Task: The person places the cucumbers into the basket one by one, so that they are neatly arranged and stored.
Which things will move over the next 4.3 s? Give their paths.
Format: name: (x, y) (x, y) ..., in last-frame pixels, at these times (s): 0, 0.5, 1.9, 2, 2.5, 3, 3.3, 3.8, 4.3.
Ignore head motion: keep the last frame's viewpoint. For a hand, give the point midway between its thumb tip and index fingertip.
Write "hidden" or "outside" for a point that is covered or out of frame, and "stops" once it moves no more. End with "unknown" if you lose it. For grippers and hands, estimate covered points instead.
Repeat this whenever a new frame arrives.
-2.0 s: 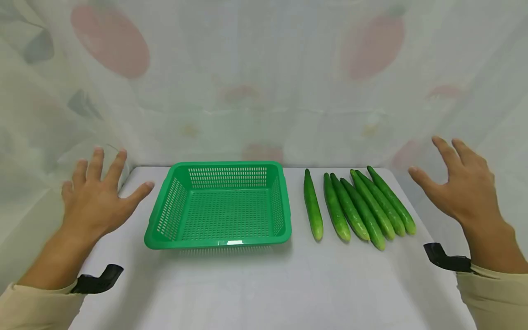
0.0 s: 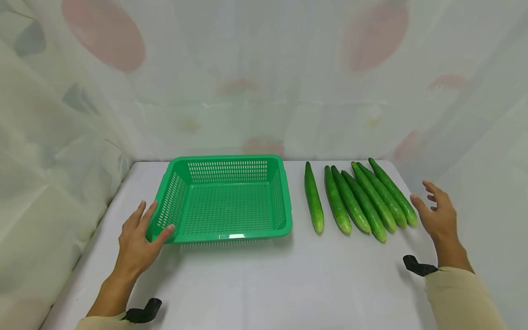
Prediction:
long green cucumber: (394, 192) (394, 192) (393, 189) (397, 189) (406, 190) (410, 182) (407, 180) (400, 169) (379, 163)
right hand: (417, 189) (418, 193) (409, 204) (412, 205) (424, 204) (430, 194) (432, 191) (428, 180) (410, 172)

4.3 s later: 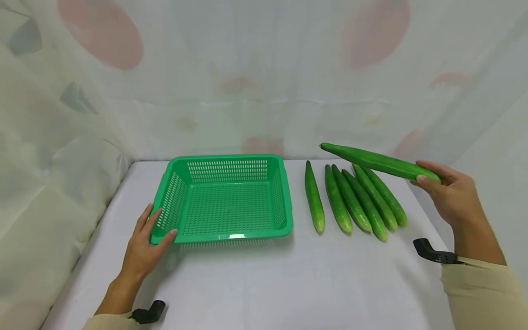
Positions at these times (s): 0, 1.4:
long green cucumber: (380, 162) (294, 149)
right hand: (412, 171) (326, 147)

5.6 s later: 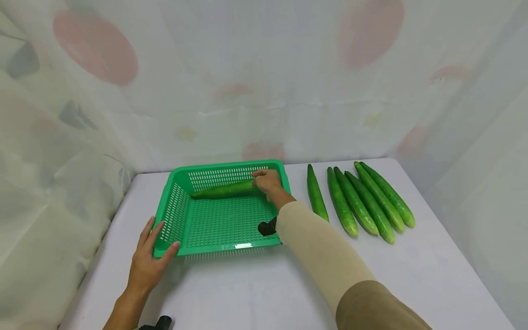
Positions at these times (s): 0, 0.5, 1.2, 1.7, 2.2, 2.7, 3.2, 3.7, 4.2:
right hand: (246, 178) (244, 176) (243, 173) (243, 163) (248, 156) (260, 155) (284, 154) (320, 154) (364, 157)

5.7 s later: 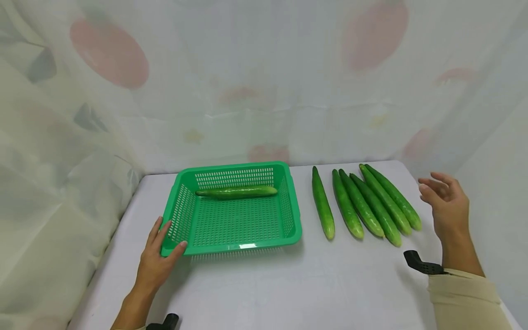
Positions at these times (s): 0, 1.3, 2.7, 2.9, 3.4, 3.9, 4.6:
long green cucumber: (395, 195) (393, 193) (405, 189) (409, 188) (415, 181) (416, 172) (395, 166)
right hand: (423, 180) (408, 202) (418, 202) (421, 203) (427, 198) (431, 189) (418, 181)

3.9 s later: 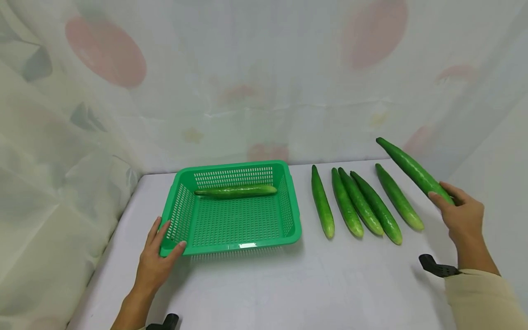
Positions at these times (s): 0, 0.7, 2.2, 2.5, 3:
long green cucumber: (416, 171) (395, 165) (329, 161) (311, 162) (275, 167)
right hand: (431, 188) (418, 180) (357, 169) (337, 168) (300, 169)

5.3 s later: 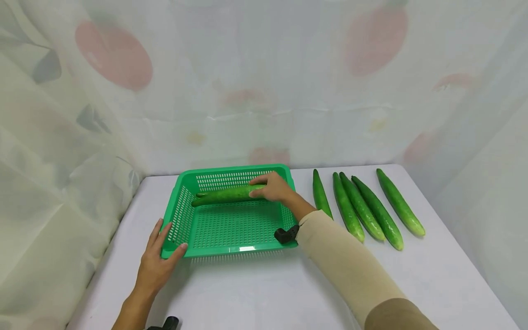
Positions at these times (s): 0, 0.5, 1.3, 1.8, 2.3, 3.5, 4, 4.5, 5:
long green cucumber: (233, 194) (235, 199) (234, 200) (235, 202) (235, 203) (235, 206) stops
right hand: (242, 190) (241, 194) (245, 195) (246, 198) (247, 198) (245, 199) (245, 197) (243, 187) (244, 179)

